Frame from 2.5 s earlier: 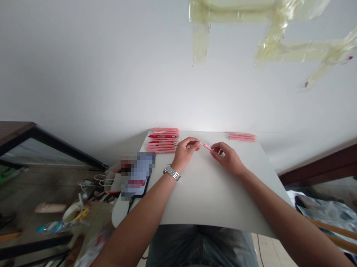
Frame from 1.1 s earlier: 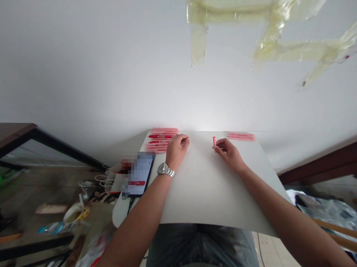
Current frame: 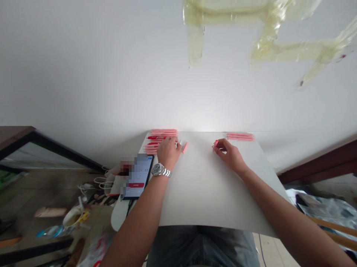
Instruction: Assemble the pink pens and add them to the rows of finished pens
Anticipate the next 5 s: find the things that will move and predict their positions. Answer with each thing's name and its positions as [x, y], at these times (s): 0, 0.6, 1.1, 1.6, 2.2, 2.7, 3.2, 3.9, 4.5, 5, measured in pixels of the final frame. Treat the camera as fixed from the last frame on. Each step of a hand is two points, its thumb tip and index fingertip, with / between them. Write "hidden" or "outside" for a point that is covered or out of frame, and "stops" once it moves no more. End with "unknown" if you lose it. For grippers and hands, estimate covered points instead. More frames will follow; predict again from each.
thin white pen refill: [181, 143] [181, 143] [181, 144] [186, 140] [190, 140] [190, 138] [191, 144] [192, 144] stops
left hand: [178, 144]/[179, 143] [179, 146]/[178, 147] [178, 147]/[177, 149] [184, 141]/[184, 141] [191, 138]/[188, 135] [191, 140]/[191, 139] [191, 145]/[194, 141] [192, 146]/[194, 142] stops
right hand: [214, 148]/[216, 147] [215, 147]/[216, 146] [214, 147]/[216, 146] [214, 148]/[215, 146] [212, 151]/[211, 147] [214, 149]/[215, 141] [215, 146]/[218, 141] [220, 144]/[223, 140] [219, 144]/[222, 140] [219, 144]/[220, 139]

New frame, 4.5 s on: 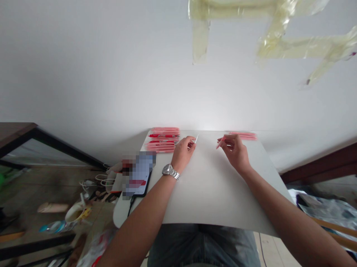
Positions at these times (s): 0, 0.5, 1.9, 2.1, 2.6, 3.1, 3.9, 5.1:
pink pen barrel with red end: [221, 142] [221, 143] [212, 149] [212, 149] [213, 150] [214, 148] [216, 146] [215, 146]
thin white pen refill: [195, 143] [195, 145] [204, 144] [204, 145] [206, 145] [207, 144] [210, 141] [210, 140]
left hand: [195, 145]/[197, 141] [196, 144]/[197, 140] [207, 147]/[205, 146] [209, 148]/[206, 148] [204, 143]/[203, 143] [203, 144]/[203, 141] [184, 143]/[184, 144] [187, 142]/[188, 143]
right hand: [222, 143]/[225, 139] [221, 143]/[222, 138] [212, 151]/[210, 149] [212, 152]/[210, 149] [212, 151]/[210, 149] [213, 150]/[212, 147] [215, 147]/[214, 145] [215, 147]/[213, 143]

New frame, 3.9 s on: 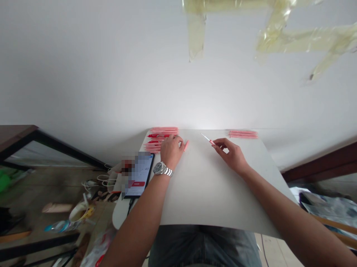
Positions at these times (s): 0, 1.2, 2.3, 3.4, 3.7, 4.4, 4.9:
thin white pen refill: [209, 140] [209, 139] [215, 134] [213, 136] [213, 136] [213, 137] [210, 139]
pale pink pen barrel half: [186, 145] [186, 145] [196, 141] [197, 141] [191, 138] hidden hidden
left hand: [183, 142]/[183, 144] [187, 142]/[187, 143] [193, 147]/[199, 145] [197, 146]/[200, 146] [194, 144]/[196, 145] [187, 144]/[190, 143] [192, 136]/[191, 135]

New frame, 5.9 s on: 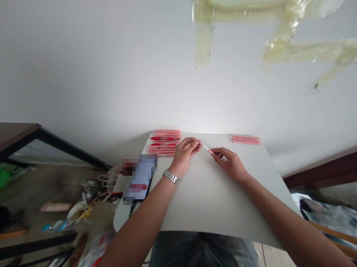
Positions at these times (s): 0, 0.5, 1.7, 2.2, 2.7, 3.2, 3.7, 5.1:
pale pink pen barrel half: hidden hidden hidden hidden [185, 145] [189, 145] [193, 144] [194, 139]
left hand: [198, 142]/[197, 141] [198, 143]/[196, 141] [203, 146]/[201, 145] [204, 148]/[203, 145] [187, 145]/[189, 143] [189, 149]/[190, 149] [192, 148]/[195, 143] [197, 140]/[192, 141]

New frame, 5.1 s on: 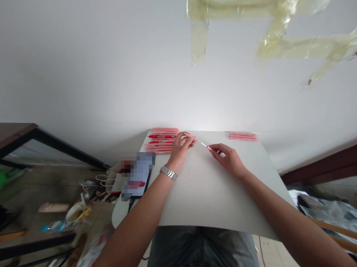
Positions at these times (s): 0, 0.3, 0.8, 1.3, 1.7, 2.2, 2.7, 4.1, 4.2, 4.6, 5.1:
pale pink pen barrel half: [191, 136] [192, 137] [192, 137] [198, 141] [200, 143] [201, 143] [202, 144] [197, 140] stops
left hand: [194, 137]/[190, 138] [195, 138]/[191, 139] [196, 139]/[192, 140] [203, 144]/[199, 142] [203, 145]/[201, 144] [204, 145]/[204, 145] [203, 144]/[206, 144] [198, 140]/[201, 139] stops
right hand: [212, 151]/[209, 149] [212, 151]/[208, 149] [212, 152]/[209, 149] [212, 152]/[208, 149] [212, 152]/[208, 149] [212, 151]/[208, 149] [213, 151]/[210, 148] [212, 152]/[214, 145] [212, 151]/[214, 147] [213, 150]/[215, 145] [213, 151]/[214, 143]

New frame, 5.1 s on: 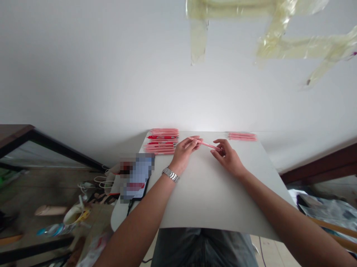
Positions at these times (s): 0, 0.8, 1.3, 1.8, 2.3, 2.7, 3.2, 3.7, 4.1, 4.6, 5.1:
pink pen barrel with red end: [210, 146] [210, 147] [210, 147] [210, 146] [209, 146] [208, 145] [217, 144] [219, 143] stops
pale pink pen barrel half: [196, 140] [196, 141] [196, 141] [196, 140] [197, 142] [196, 140] [203, 146] stops
left hand: [198, 141]/[200, 139] [197, 141]/[200, 140] [198, 142]/[201, 140] [196, 140]/[199, 138] [195, 140]/[199, 139] [195, 139]/[199, 138] [203, 147]/[202, 146] [206, 150]/[205, 147] [206, 149]/[205, 147] stops
right hand: [213, 151]/[214, 144] [214, 151]/[214, 148] [214, 149]/[213, 152] [214, 151]/[215, 149] [214, 150]/[214, 152] [214, 150]/[214, 148] [223, 142]/[222, 141] [225, 141]/[227, 138] [226, 140]/[225, 138] stops

